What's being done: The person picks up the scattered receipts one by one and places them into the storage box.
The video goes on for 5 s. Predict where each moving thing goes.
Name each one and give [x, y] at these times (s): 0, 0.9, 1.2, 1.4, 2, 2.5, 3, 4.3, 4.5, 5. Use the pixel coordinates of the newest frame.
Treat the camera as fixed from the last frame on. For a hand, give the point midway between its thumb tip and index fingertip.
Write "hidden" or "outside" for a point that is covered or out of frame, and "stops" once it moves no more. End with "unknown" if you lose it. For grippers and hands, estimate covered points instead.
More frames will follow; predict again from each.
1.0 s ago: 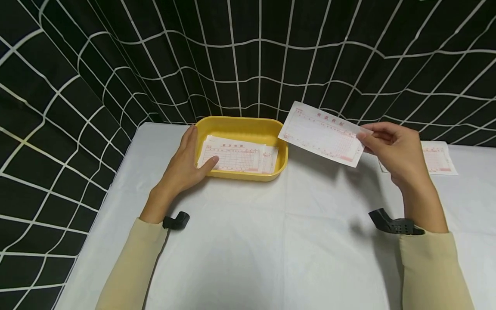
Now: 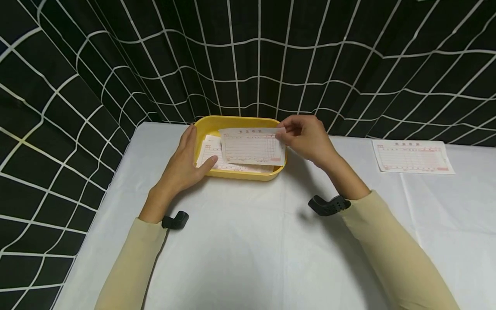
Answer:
white receipt with red print: [253, 146] [237, 156] stops
right hand: [287, 136] [298, 127] [313, 130] [325, 132] [353, 136] [383, 137] [417, 141] [422, 146] stops

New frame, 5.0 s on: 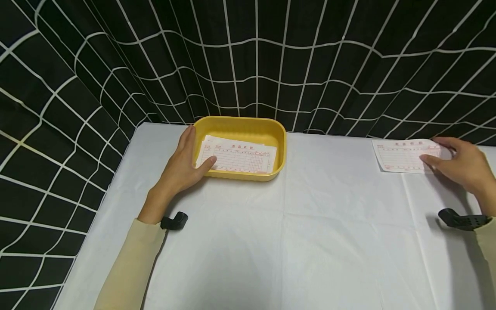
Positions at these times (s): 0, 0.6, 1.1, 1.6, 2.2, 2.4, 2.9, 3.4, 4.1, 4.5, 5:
white receipt with red print: [411, 156] [409, 160] [405, 166] [399, 160] [377, 153] [364, 147] [311, 144] [269, 141] [243, 147] [232, 148] [230, 154]
right hand: [426, 147] [434, 154] [430, 165] [429, 166] [412, 154] [399, 149] [349, 143] [307, 138] [280, 138] [270, 140] [262, 128]

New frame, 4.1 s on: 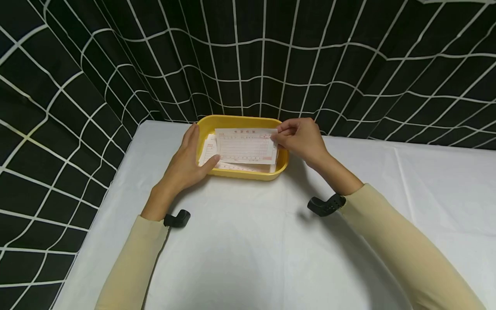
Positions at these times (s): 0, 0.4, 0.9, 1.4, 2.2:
white receipt with red print: [246, 146] [235, 148] [233, 153] stops
right hand: [283, 139] [273, 140] [265, 128] [298, 135] [347, 162]

